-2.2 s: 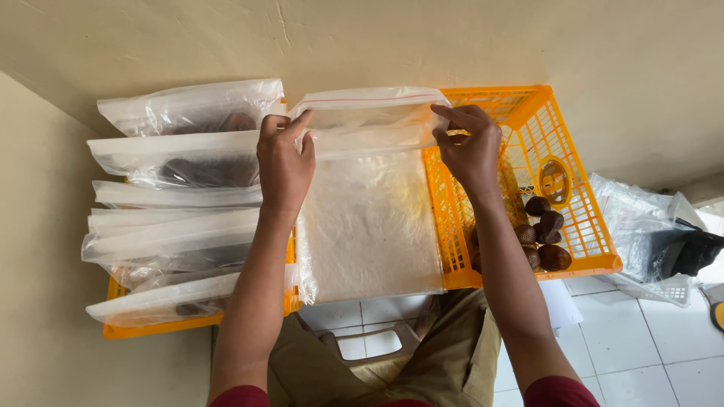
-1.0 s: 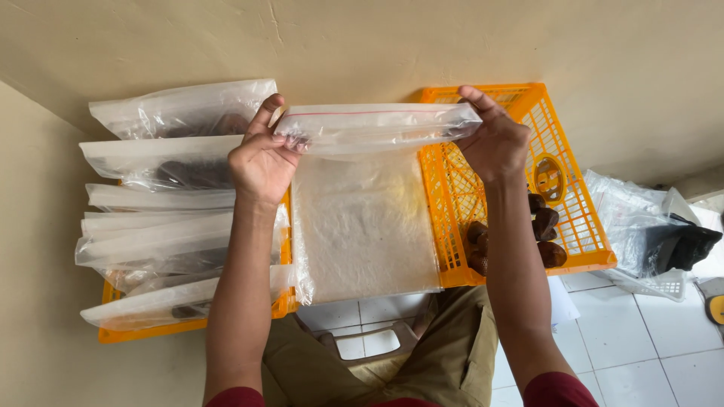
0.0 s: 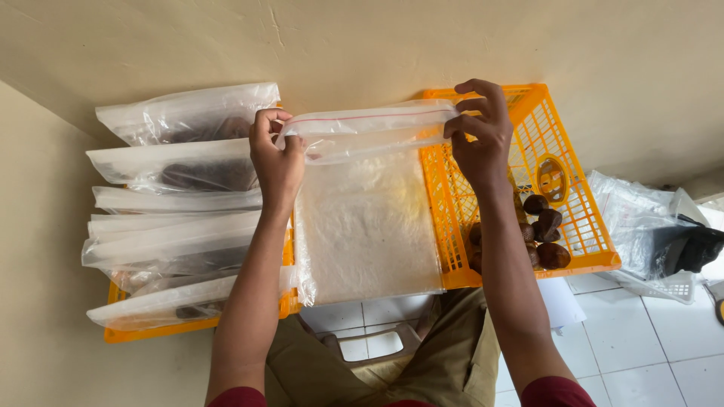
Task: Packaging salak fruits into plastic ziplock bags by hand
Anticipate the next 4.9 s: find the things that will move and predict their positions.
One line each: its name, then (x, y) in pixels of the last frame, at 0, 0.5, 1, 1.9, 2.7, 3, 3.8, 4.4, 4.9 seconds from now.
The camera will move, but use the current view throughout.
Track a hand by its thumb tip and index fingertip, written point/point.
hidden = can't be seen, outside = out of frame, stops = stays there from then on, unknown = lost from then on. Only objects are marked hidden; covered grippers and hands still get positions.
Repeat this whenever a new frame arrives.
clear ziplock bag with red seal line: (369, 131) (379, 131) (373, 123) (376, 121) (374, 134) (374, 131) (376, 149) (365, 136) (380, 136)
left hand: (292, 136)/(288, 120) (328, 143)/(327, 114) (316, 140)/(316, 119) (321, 140)/(320, 113) (296, 141)/(286, 107) (278, 148)/(273, 104) (314, 151)/(319, 130) (287, 136)/(293, 120) (330, 150)/(335, 111)
right hand: (454, 116)/(450, 134) (465, 108)/(450, 100) (434, 120)/(444, 101) (426, 136)/(440, 99) (456, 134)/(464, 104) (466, 131)/(469, 95) (443, 134)/(441, 130) (447, 114)/(441, 118) (450, 117)/(445, 95)

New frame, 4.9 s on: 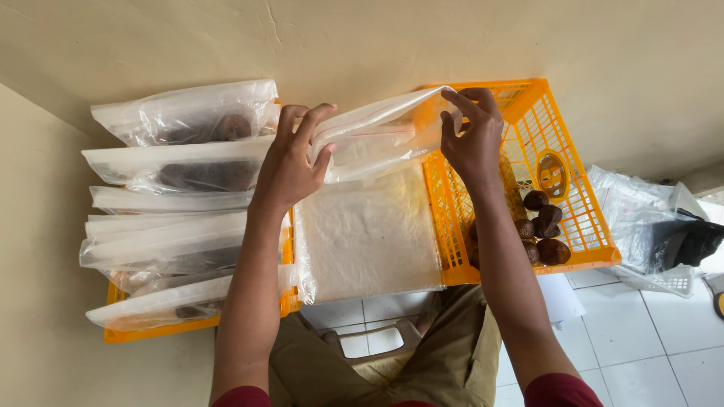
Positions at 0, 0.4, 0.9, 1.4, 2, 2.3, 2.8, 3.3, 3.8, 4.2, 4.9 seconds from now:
clear ziplock bag with red seal line: (379, 133) (368, 127) (369, 122) (381, 111) (368, 117) (367, 119) (366, 121) (364, 123) (367, 117) stops
left hand: (329, 148)/(333, 109) (302, 132)/(288, 108) (305, 126)/(291, 102) (311, 123)/(318, 123) (321, 156)/(313, 126) (312, 148)/(309, 128) (306, 142)/(314, 126) (308, 142)/(305, 126) (301, 132)/(302, 105) (299, 133)/(297, 108) (303, 148)/(304, 110)
right hand: (450, 114)/(445, 92) (450, 112)/(430, 115) (447, 115)/(440, 96) (440, 126)/(457, 78) (415, 139)/(430, 87) (428, 138)/(432, 86) (437, 131)/(430, 89) (439, 125)/(435, 98) (444, 115)/(436, 92) (452, 116)/(439, 94) (435, 140)/(436, 95)

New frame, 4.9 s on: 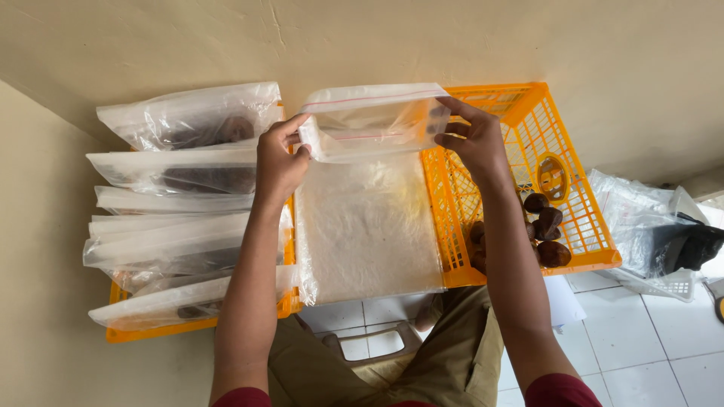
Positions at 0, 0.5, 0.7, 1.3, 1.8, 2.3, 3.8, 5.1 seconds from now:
clear ziplock bag with red seal line: (373, 121) (377, 130) (377, 129) (376, 107) (373, 103) (369, 108) (373, 139) (376, 129)
left hand: (306, 150)/(307, 112) (307, 148)/(304, 118) (303, 146)/(285, 123) (315, 131)/(308, 95) (304, 125)/(290, 104) (283, 126)/(268, 104) (300, 130)/(305, 125) (321, 147)/(311, 115)
right hand: (437, 142)/(438, 98) (451, 136)/(452, 106) (454, 136)/(463, 104) (435, 116)/(448, 74) (442, 110)/(440, 104) (450, 113)/(445, 102) (454, 115)/(445, 120) (439, 110)/(440, 96)

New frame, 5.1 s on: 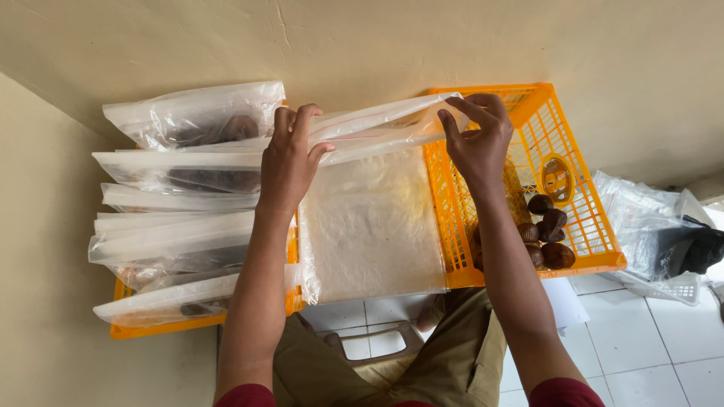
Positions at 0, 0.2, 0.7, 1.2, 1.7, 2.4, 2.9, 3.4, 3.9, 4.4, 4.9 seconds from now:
clear ziplock bag with red seal line: (382, 129) (382, 124) (382, 124) (375, 126) (369, 120) (374, 135) (380, 125) (371, 127) (368, 123) (367, 112) (370, 116)
left hand: (327, 146)/(317, 114) (307, 129)/(313, 114) (304, 128)/(317, 123) (321, 139)/(319, 123) (303, 131)/(308, 114) (311, 153)/(305, 113) (303, 135)/(292, 103) (314, 137)/(306, 107) (310, 141)/(296, 105) (292, 133)/(266, 106) (277, 133)/(270, 99)
right hand: (445, 110)/(447, 96) (447, 127)/(449, 94) (452, 116)/(445, 111) (441, 133)/(438, 103) (442, 132)/(430, 107) (439, 143)/(442, 103) (458, 125)/(473, 99) (438, 125)/(437, 111) (436, 128)/(433, 126) (454, 113)/(447, 104) (476, 122)/(457, 104)

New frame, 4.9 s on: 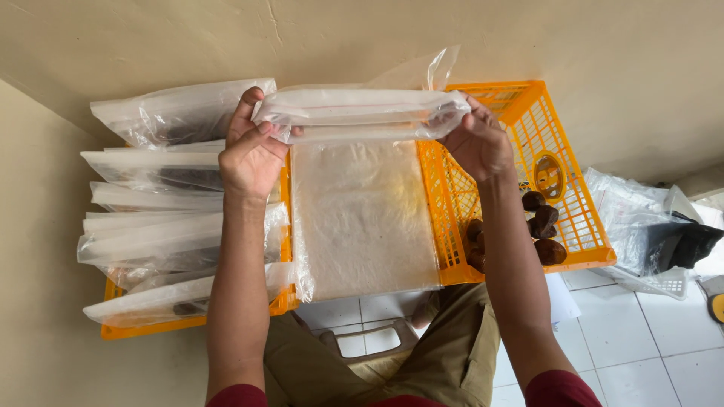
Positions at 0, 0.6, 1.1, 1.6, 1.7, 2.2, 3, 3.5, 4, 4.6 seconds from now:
clear ziplock bag with red seal line: (362, 112) (361, 117) (357, 121) (358, 126) (358, 127) (355, 131) (371, 135) (356, 134) (376, 132) (361, 125)
left hand: (268, 129)/(261, 94) (291, 138)/(288, 99) (277, 128)/(277, 117) (281, 134)/(284, 123) (281, 131)/(285, 122) (275, 135)/(276, 131) (296, 142)/(297, 131) (283, 130)/(281, 129) (327, 142)/(334, 117) (285, 122)/(295, 116)
right hand: (467, 118)/(449, 100) (435, 129)/(440, 111) (436, 111)/(441, 106) (450, 124)/(447, 138) (450, 124)/(448, 139) (436, 123)/(427, 114) (448, 120)/(455, 102) (416, 133)/(413, 115) (442, 106)/(436, 101) (439, 114)/(426, 121)

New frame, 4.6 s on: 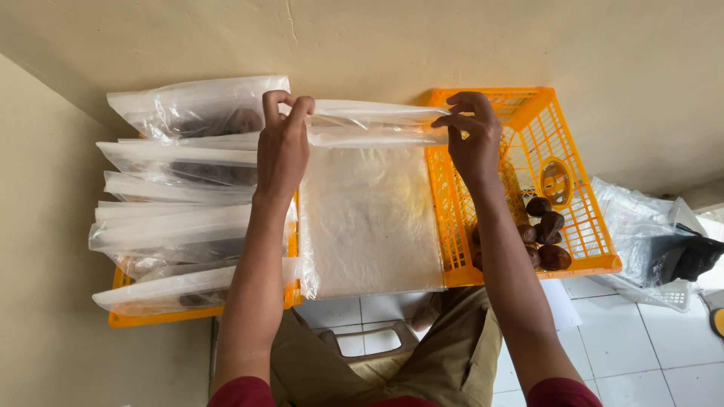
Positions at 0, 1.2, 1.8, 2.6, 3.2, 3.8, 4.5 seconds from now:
clear ziplock bag with red seal line: (373, 124) (373, 174) (370, 186) stops
brown salak fruit: (500, 229) (500, 229) (500, 229) (500, 229) (500, 229) (491, 227) (367, 159)
left hand: (299, 119)/(309, 113) (333, 185)/(329, 164) (332, 197)/(325, 184) (350, 175)/(345, 171) (364, 157)/(353, 163) (359, 158)/(357, 159) (372, 166)/(369, 142)
right hand: (450, 117)/(438, 123) (413, 178)/(416, 153) (408, 202)/(410, 176) (418, 147)/(415, 141) (509, 221)/(506, 207) (482, 236)/(486, 216) (372, 149)/(367, 146)

